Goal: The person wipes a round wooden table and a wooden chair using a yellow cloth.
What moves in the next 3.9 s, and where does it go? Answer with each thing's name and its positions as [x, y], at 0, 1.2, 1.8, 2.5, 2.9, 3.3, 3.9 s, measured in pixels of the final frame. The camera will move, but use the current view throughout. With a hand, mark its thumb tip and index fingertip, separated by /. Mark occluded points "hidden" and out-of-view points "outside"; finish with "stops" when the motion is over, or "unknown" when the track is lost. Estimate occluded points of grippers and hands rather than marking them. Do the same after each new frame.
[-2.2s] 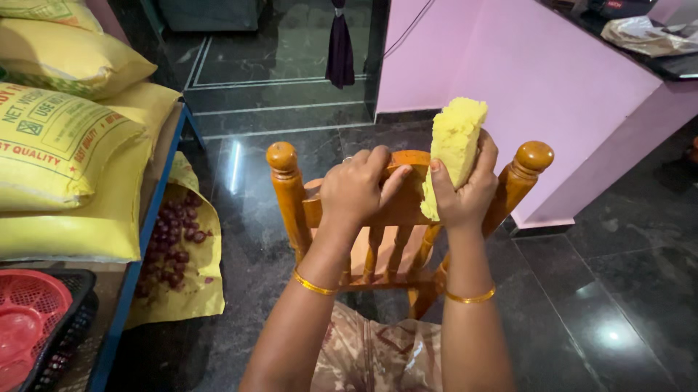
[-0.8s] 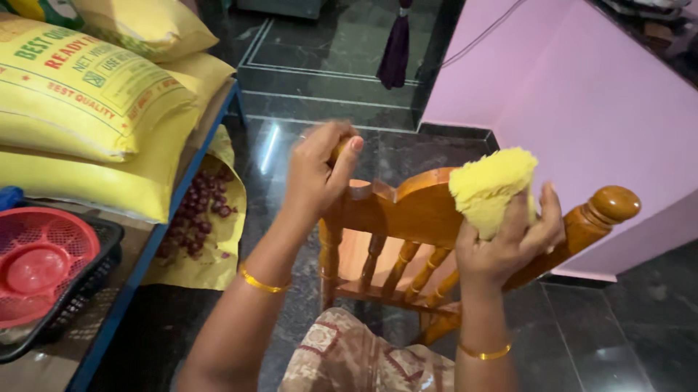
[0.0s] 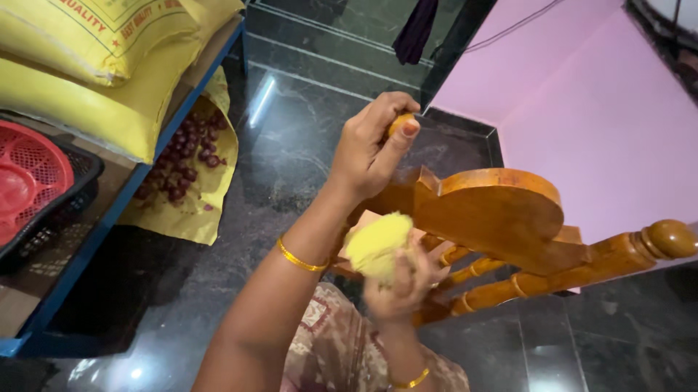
yellow sponge cloth: [378, 246] [388, 263] [388, 280] [479, 276] [441, 262] [412, 282] [411, 285]
left hand: [417, 123]/[413, 108] [399, 132]/[407, 107] [400, 128]/[396, 110] [383, 180]/[365, 159] stops
right hand: [378, 260]/[400, 251] [387, 278]/[403, 267] [392, 298]/[396, 288] [458, 291]/[509, 277] [431, 266]/[445, 265] [407, 292]/[416, 283] [405, 294]/[415, 285]

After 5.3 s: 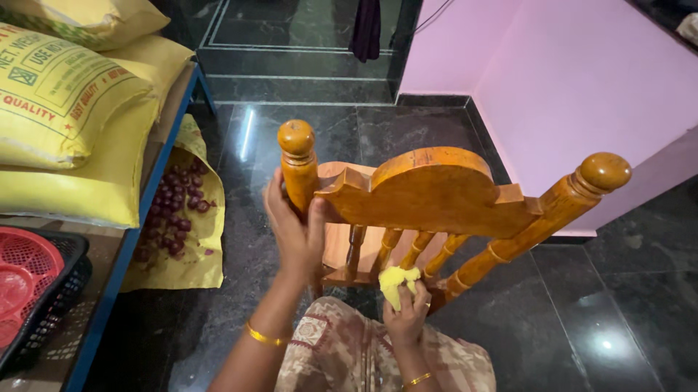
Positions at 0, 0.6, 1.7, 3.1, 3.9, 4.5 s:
yellow sponge cloth: [398, 284] [392, 285] [535, 233] [423, 282] [439, 276] [424, 302]
left hand: [317, 199]/[286, 174] [471, 175]/[459, 140] [470, 174]/[455, 145] [449, 177]/[444, 141] [412, 232]/[418, 207] [383, 311]/[387, 285]
right hand: [392, 295]/[399, 283] [387, 295]/[397, 283] [512, 236]/[550, 230] [412, 286]/[435, 275] [429, 288]/[441, 273] [423, 311]/[430, 299]

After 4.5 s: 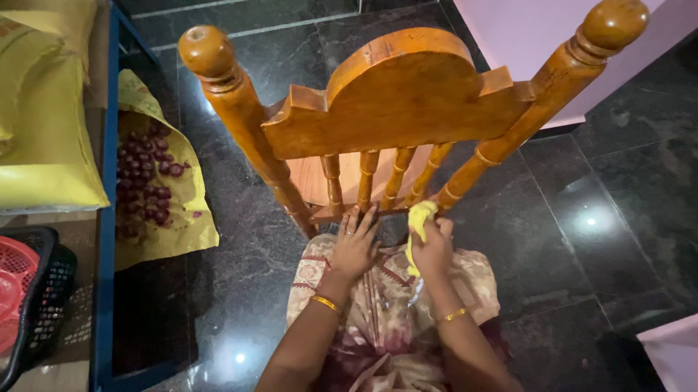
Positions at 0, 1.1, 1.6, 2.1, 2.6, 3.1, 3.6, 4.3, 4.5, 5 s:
yellow sponge cloth: [419, 226] [402, 223] [408, 252] [384, 192] [380, 225] [351, 193] [352, 209] [314, 197] [324, 217] [385, 248]
left hand: [379, 243]/[379, 217] [376, 245]/[376, 230] [388, 260]/[398, 234] [383, 219]/[395, 197] [386, 255]/[388, 234] [360, 231]/[360, 192] [365, 237]/[359, 203] [332, 226]/[320, 194] [333, 236]/[331, 229] [391, 262]/[388, 222]
right hand: [418, 235]/[424, 222] [406, 216]/[409, 203] [408, 230]/[404, 228] [406, 226]/[414, 203] [400, 237]/[393, 201] [389, 234]/[395, 204] [390, 233]/[394, 203] [382, 249]/[370, 215] [375, 251]/[373, 218] [400, 232]/[393, 217]

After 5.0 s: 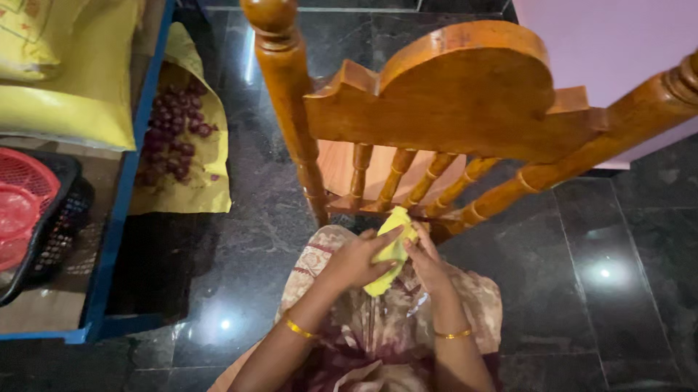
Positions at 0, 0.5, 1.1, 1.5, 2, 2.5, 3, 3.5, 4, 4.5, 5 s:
yellow sponge cloth: [390, 250] [439, 241] [429, 239] [411, 239] [321, 213] [288, 136] [367, 131] [325, 161] [298, 113] [312, 205] [340, 208]
left hand: [395, 265]/[401, 225] [414, 272]/[414, 231] [409, 261]/[402, 226] [405, 256]/[400, 231] [307, 226]/[299, 198] [287, 192]/[273, 189] [370, 170]/[365, 172] [342, 189]/[335, 203] [312, 150]/[307, 155] [317, 224]/[316, 216] [327, 243]/[317, 222]
right hand: [410, 239]/[406, 222] [439, 229]/[450, 226] [438, 227]/[442, 227] [429, 229]/[428, 227] [408, 232]/[394, 228] [474, 207]/[483, 188] [463, 37]/[489, 24] [469, 37]/[494, 26] [467, 38]/[492, 25] [467, 35]/[492, 18] [461, 41]/[489, 23]

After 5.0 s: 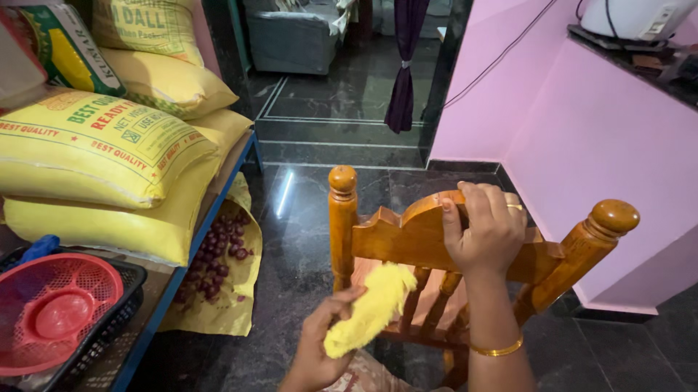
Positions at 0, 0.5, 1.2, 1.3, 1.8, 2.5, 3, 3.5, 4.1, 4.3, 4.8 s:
yellow sponge cloth: [370, 309] [347, 239] [384, 283] [369, 262] [385, 236] [387, 238] [436, 188] [458, 219] [473, 223] [472, 226] [478, 225]
left hand: [358, 341]/[351, 320] [360, 277]/[361, 245] [374, 321]/[379, 286] [366, 302]/[363, 268] [383, 283]/[395, 260] [384, 280]/[402, 261] [429, 258]/[437, 226] [431, 271]/[432, 258] [442, 197]/[450, 182] [442, 200]/[450, 188] [446, 208]/[446, 189]
right hand: [444, 196]/[462, 186] [444, 196]/[461, 185] [444, 195]/[462, 183] [445, 196]/[462, 185] [444, 196]/[463, 185] [445, 195]/[463, 182] [481, 232]/[473, 173] [430, 239]/[483, 186] [448, 224]/[525, 208] [444, 237]/[492, 218] [475, 249]/[485, 221]

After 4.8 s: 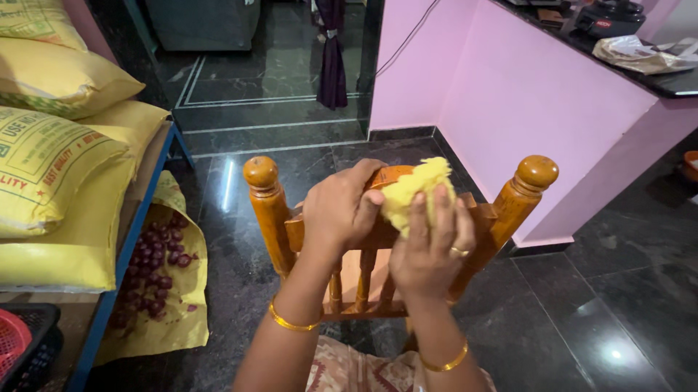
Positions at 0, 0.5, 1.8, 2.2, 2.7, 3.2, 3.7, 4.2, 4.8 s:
yellow sponge cloth: [419, 197] [460, 259] [541, 272] [483, 273] [434, 345] [371, 330] [355, 330] [323, 298] [325, 337]
left hand: [384, 188]/[382, 165] [401, 184]/[368, 180] [399, 187]/[368, 185] [398, 189]/[367, 185] [398, 187]/[367, 177] [383, 192]/[352, 164] [361, 338]/[332, 295] [330, 335]/[339, 304] [332, 363]/[338, 327]
right hand: [418, 220]/[425, 193] [451, 274]/[461, 255] [526, 288]/[577, 259] [465, 278]/[500, 271] [441, 323]/[460, 322] [379, 314]/[384, 311] [358, 320]/[357, 317] [372, 309]/[374, 298] [378, 308]/[376, 303]

